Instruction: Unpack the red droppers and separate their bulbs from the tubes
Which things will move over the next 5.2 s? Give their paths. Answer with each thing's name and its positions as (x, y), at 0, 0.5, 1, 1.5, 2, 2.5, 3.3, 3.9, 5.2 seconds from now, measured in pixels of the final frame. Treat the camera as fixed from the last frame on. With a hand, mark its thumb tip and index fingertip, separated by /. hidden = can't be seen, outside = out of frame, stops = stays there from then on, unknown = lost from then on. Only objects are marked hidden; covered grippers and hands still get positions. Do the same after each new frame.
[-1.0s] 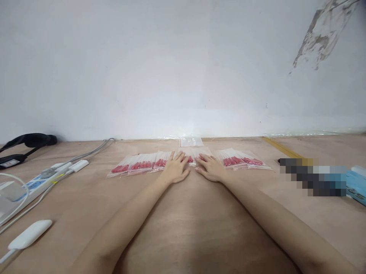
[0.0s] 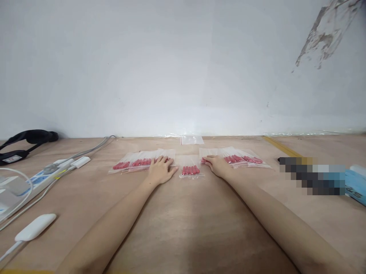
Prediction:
clear zip bag for droppers: (190, 167) (191, 167) (190, 168) (191, 166) (191, 166) (191, 166) (191, 166) (190, 166) (190, 177)
clear zip bag for droppers: (210, 155) (233, 142) (241, 157) stops
left hand: (177, 167)/(175, 161) (190, 180)/(191, 166) (193, 180)/(195, 168) (192, 178)/(193, 173) (191, 175)/(193, 173) (193, 175)/(193, 177) (194, 175)/(191, 176) (193, 174)/(193, 176) (188, 185)/(191, 172)
right hand: (206, 162)/(202, 160) (241, 151)/(230, 144) (200, 182)/(196, 170) (199, 169)/(197, 172) (198, 174)/(196, 175) (197, 175)/(197, 178) (196, 174)/(199, 175) (195, 174)/(195, 176) (198, 177)/(195, 175)

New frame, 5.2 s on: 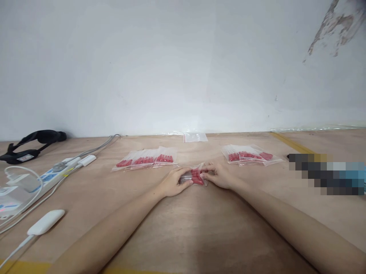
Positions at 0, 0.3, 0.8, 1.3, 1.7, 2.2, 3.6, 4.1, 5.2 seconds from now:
clear zip bag for droppers: (193, 175) (193, 174) (191, 172) (191, 173) (190, 173) (190, 174) (186, 171) (187, 171) (187, 176)
bunch of red-bulb droppers: hidden hidden hidden hidden (199, 170) (201, 171) (216, 158) stops
left hand: (192, 182)/(194, 170) (190, 180)/(194, 168) (189, 177)/(192, 167) (188, 177)/(190, 168) (188, 176)/(189, 168) (188, 177)/(191, 170) (182, 175)/(184, 168) (182, 176)/(184, 168) (184, 186)/(188, 170)
right hand: (202, 175)/(198, 173) (201, 172)/(193, 168) (198, 173)/(194, 173) (199, 182)/(200, 175) (200, 176)/(200, 174) (202, 180)/(201, 177) (216, 163)/(217, 161) (210, 164)/(212, 162) (196, 177)/(196, 175)

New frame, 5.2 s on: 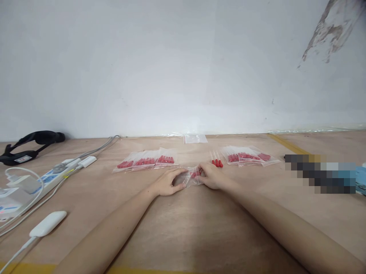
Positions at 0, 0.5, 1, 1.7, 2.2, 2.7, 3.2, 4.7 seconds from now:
clear zip bag for droppers: (188, 177) (190, 175) (188, 173) (186, 175) (180, 180) (143, 157) (140, 161) (140, 161)
clear zip bag for droppers: (166, 157) (166, 157) (166, 157) (166, 157) (166, 157) (166, 157) (168, 157) (186, 165)
bunch of red-bulb droppers: (194, 174) (210, 164) (207, 157) (209, 162) stops
left hand: (185, 186)/(189, 171) (185, 182)/(187, 172) (192, 188)/(199, 175) (185, 178)/(185, 167) (176, 177)/(171, 171) (137, 157)/(132, 153) (169, 165)/(173, 165) (193, 175)/(193, 176)
right hand: (197, 177)/(198, 175) (216, 159)/(213, 158) (211, 162)/(205, 160) (196, 177)/(190, 169) (194, 184)/(189, 175) (196, 181)/(193, 178) (198, 182)/(196, 180) (196, 174)/(196, 176)

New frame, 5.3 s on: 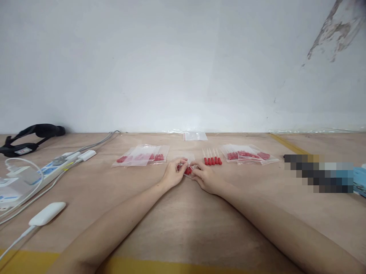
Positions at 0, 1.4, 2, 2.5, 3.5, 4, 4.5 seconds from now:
clear zip bag for droppers: (187, 167) (188, 176) stops
bunch of red-bulb droppers: hidden hidden (198, 172) (200, 170) (214, 152) (217, 155) (219, 158)
left hand: (187, 163)/(189, 164) (188, 184)/(189, 168) (188, 184)/(188, 169) (188, 183)/(188, 169) (186, 181)/(184, 168) stops
right hand: (195, 177)/(193, 179) (194, 177)/(193, 172) (198, 178)/(197, 177) (199, 175)/(201, 170) (220, 158)/(212, 156) (211, 162)/(210, 158) (200, 176)/(198, 179)

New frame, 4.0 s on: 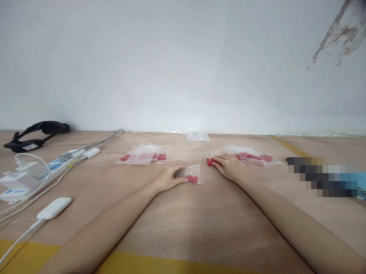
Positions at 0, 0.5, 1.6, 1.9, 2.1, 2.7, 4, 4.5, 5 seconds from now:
clear zip bag for droppers: (190, 174) (192, 175) (188, 170) (187, 169) (186, 169) (179, 176) (143, 155) stops
clear zip bag for droppers: (162, 154) (162, 154) (162, 154) (162, 154) (162, 154) (162, 154) (182, 162) (189, 165) (189, 164)
bunch of red-bulb droppers: (191, 178) (192, 178) (221, 153) (232, 152) (226, 157) stops
left hand: (189, 181)/(187, 169) (188, 180)/(191, 170) (186, 177)/(184, 169) (190, 181)/(196, 168) (190, 180)/(193, 169) (174, 172)/(174, 169) (190, 177)/(192, 165) (188, 171)/(194, 168) (192, 173)/(194, 176)
right hand: (214, 162)/(212, 159) (202, 176)/(200, 179) (221, 155)/(223, 154) (228, 150)/(228, 150) (223, 157)/(223, 158) (201, 174)/(201, 175) (203, 177)/(200, 174) (206, 174)/(194, 168) (199, 176)/(197, 174)

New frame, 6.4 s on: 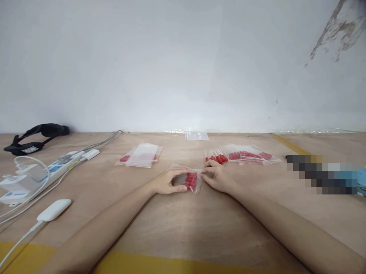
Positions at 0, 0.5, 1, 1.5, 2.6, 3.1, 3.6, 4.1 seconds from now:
clear zip bag for droppers: (188, 180) (188, 176) (188, 176) (188, 177) (182, 169) (182, 169) (184, 173) (185, 176)
bunch of red-bulb droppers: hidden hidden hidden (196, 174) (214, 143) (203, 155) (202, 158) (202, 158)
left hand: (186, 190)/(193, 172) (189, 183)/(191, 168) (189, 185)/(190, 168) (189, 184)/(190, 169) (184, 176)/(183, 166) (184, 176)/(184, 167) (183, 175)/(186, 169) (186, 178)/(189, 170)
right hand: (204, 174)/(202, 177) (197, 183)/(192, 168) (194, 179)/(192, 175) (194, 180)/(195, 177) (218, 145)/(217, 142) (202, 164)/(201, 166) (198, 172)/(195, 172) (191, 187)/(190, 178)

